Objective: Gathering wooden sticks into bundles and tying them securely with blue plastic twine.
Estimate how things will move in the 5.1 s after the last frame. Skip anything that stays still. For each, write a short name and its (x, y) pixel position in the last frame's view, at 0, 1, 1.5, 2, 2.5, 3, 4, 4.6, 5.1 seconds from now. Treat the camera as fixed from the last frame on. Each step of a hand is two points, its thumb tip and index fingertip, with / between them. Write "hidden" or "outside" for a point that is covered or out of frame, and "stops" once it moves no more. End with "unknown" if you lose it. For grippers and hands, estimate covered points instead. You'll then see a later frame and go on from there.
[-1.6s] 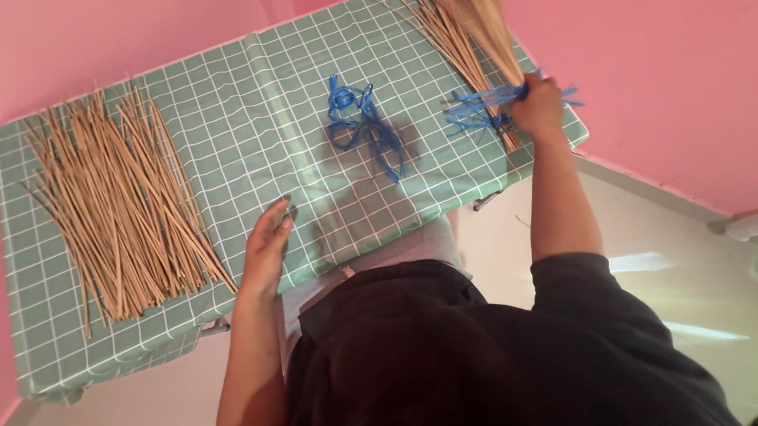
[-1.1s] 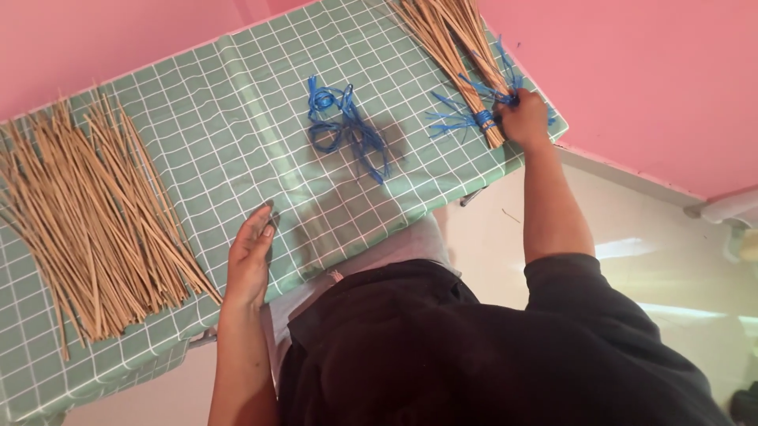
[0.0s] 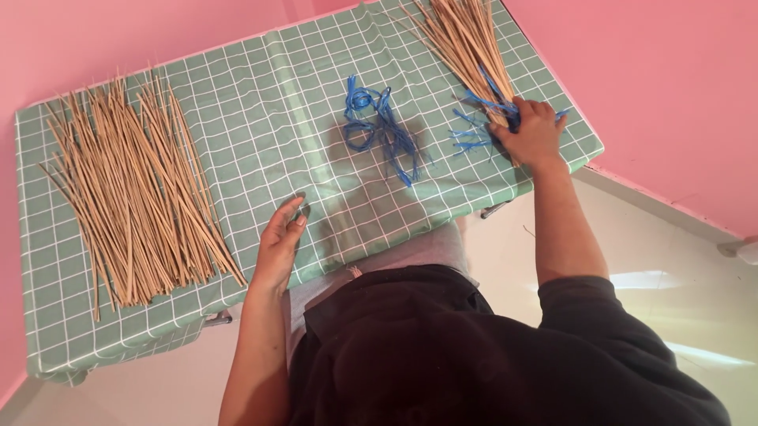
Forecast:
stick bundle tied with blue twine: (490, 62) (483, 78) stops
long blue twine strand: (367, 121) (367, 121) (367, 121) (360, 119) (350, 113) (347, 97) (440, 172) (286, 199) (323, 151)
knotted blue twine strand: (396, 140) (396, 140) (396, 140) (396, 164) (369, 138) (356, 149) (392, 108) stops
left hand: (307, 222)/(302, 199) (345, 237)/(332, 213) (344, 237)/(330, 214) (344, 237)/(329, 214) (334, 219)/(307, 182) (260, 154)/(259, 140) (285, 216)/(276, 184) (221, 236)/(200, 223) (220, 247)/(200, 240)
right hand: (493, 129)/(516, 99) (387, 211)/(388, 183) (385, 201)/(390, 176) (359, 123)/(356, 118) (368, 101)/(360, 89) (422, 64)/(408, 52) (595, 134)/(582, 122) (326, 233)/(317, 194) (357, 151)/(349, 142)

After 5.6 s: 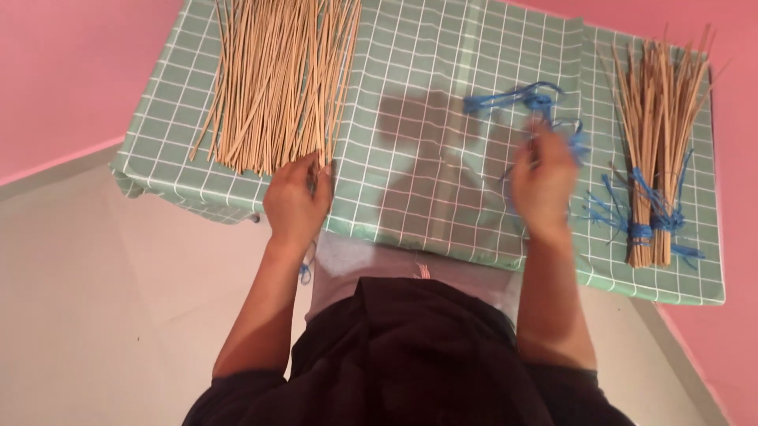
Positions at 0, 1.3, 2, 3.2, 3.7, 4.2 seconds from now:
long blue twine strand: (521, 118) (488, 158) stops
left hand: (331, 171)/(318, 158) (331, 120)/(305, 102) (317, 112)/(304, 102) (307, 102)/(300, 95) (310, 102)/(297, 91) (308, 95)/(299, 90)
right hand: (526, 145)/(531, 120) (466, 196)/(473, 190) stops

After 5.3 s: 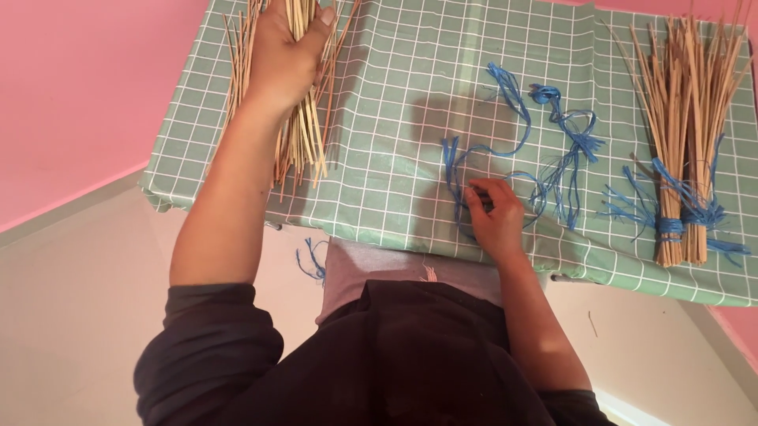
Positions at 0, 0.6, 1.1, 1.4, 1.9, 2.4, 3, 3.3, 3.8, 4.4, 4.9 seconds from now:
untied bunch of wooden sticks: (298, 41) (296, 23) (342, 51) (361, 59) (404, 61) (349, 59) (364, 69) (364, 71) (348, 80) (320, 61) (392, 74)
single thin wooden stick: hidden (408, 143) (408, 143) (408, 143) (408, 143) (408, 143) (408, 143) (408, 143) (408, 143) (403, 146) (610, 186)
left hand: (326, 18)/(322, 15) (323, 8)/outside (384, 45)/(373, 36) (396, 66)/(389, 62) (403, 93)/(402, 95) (381, 67)/(373, 75) (390, 91)/(380, 101) (382, 94)/(376, 106) (379, 123)/(381, 132) (362, 145)/(362, 151) (408, 156)/(415, 137)
right hand: (468, 194)/(470, 186) (469, 195)/(471, 186) (470, 195)/(471, 186) (471, 194)/(472, 184) (466, 192)/(469, 185) (468, 196)/(470, 186) (467, 191)/(469, 185) (464, 190)/(467, 181) (389, 238)/(383, 240) (395, 254)/(383, 247) (664, 181)/(692, 181)

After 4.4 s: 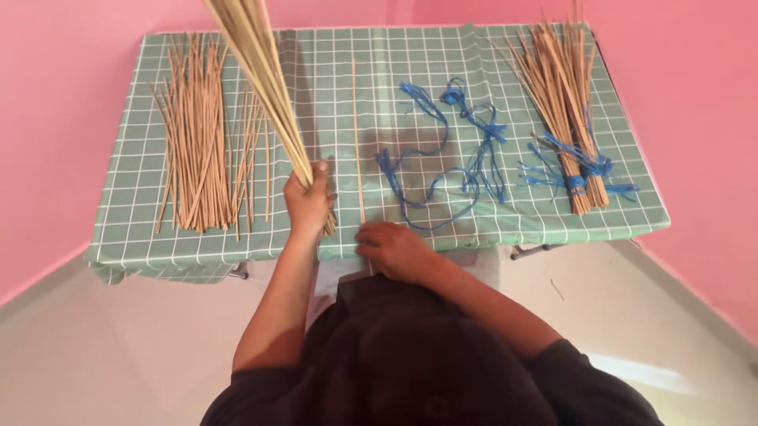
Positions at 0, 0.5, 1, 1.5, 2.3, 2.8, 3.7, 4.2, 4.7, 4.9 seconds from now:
untied bunch of wooden sticks: (272, 101) (336, 97) (412, 107) (443, 105) (411, 109) (427, 108) (417, 111) (421, 112) (412, 112) (421, 116)
single thin wooden stick: (358, 154) (505, 136) (463, 89) (497, 80) hidden hidden hidden hidden hidden hidden
few thin wooden sticks: hidden hidden hidden hidden hidden (268, 154) (257, 140) (354, 127) (359, 122) hidden
left hand: (323, 166)/(324, 172) (363, 160)/(366, 144) (413, 197)/(408, 172) (413, 193)/(404, 186) (404, 194)/(392, 184) (381, 229)/(371, 183) (253, 157)/(254, 163) (367, 186)/(368, 179) (367, 199)/(367, 196) (372, 202)/(372, 197)
right hand: (372, 256)/(360, 252) (539, 127)/(553, 121) (585, 63)/(587, 18) (377, 141)/(385, 108) (360, 169)/(373, 139) (372, 169)/(371, 163) (367, 167)/(368, 163) (374, 164)/(371, 153) (367, 175)/(362, 179) (362, 177)/(356, 187)

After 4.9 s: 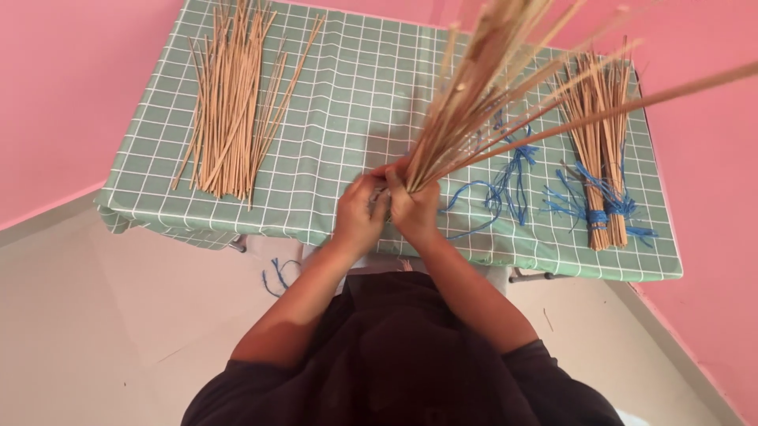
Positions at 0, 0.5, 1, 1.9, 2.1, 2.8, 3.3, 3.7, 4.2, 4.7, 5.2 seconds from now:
untied bunch of wooden sticks: (459, 112) (473, 111) (473, 112) (478, 111) (479, 111) (472, 103) (487, 112) (493, 109) (484, 113) (445, 106) (435, 93)
single thin wooden stick: (293, 86) (296, 83) (294, 83) (291, 71) (296, 71) (410, 85) (442, 90) hidden hidden hidden hidden
left hand: (391, 191)/(391, 186) (281, 142)/(281, 141) (270, 129)/(269, 135) (271, 122)/(273, 129) (274, 119)/(270, 116) (387, 181)/(394, 171) (394, 186)/(399, 179) (393, 184)/(401, 180) (398, 183)/(407, 182) (422, 206)/(408, 164) (403, 179)/(398, 168)
right hand: (388, 164)/(379, 172) (405, 155)/(402, 161) (403, 160)/(399, 162) (403, 160)/(400, 157) (404, 159)/(400, 158) (406, 155)/(399, 156) (418, 154)/(397, 160) (420, 150)/(415, 149) (429, 150)/(400, 164) (386, 146)/(384, 157) (372, 159)/(388, 122)

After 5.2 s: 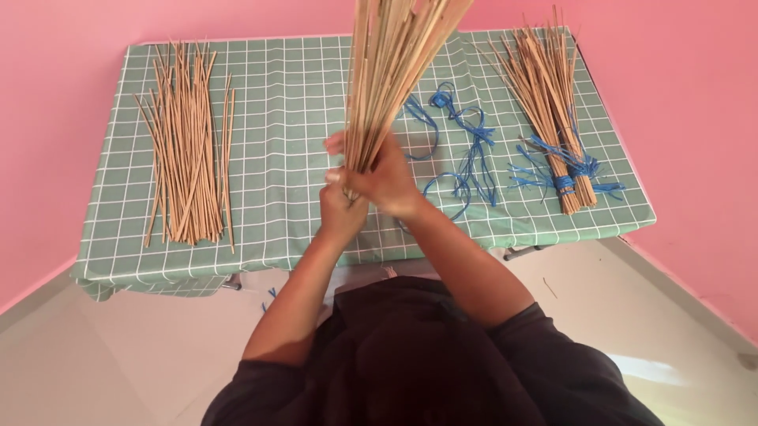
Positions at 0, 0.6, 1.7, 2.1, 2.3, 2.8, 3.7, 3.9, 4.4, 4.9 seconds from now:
long blue twine strand: (436, 176) (436, 176) (436, 176) (436, 176) (413, 194) (431, 180) (449, 216) (445, 217) (441, 182) (426, 177)
untied bunch of wooden sticks: (374, 101) (368, 100) (266, 129) (326, 157) (344, 157) (337, 141) (300, 83) (301, 83) (301, 119) (336, 141)
left hand: (368, 188)/(361, 179) (377, 192)/(359, 174) (325, 173)/(325, 175) (357, 225)/(363, 225) (369, 226)/(375, 224) (376, 183)/(383, 194) (331, 90)/(336, 108) (329, 89)/(334, 108) (343, 127)/(354, 156) (392, 172)/(398, 198)
right hand: (324, 177)/(332, 139) (329, 157)/(340, 129) (451, 143)/(446, 137) (392, 228)/(408, 220) (391, 215)/(402, 207) (426, 180)/(429, 171) (328, 307)/(327, 290) (331, 315)/(337, 312) (392, 206)/(398, 178) (372, 252)/(372, 219)

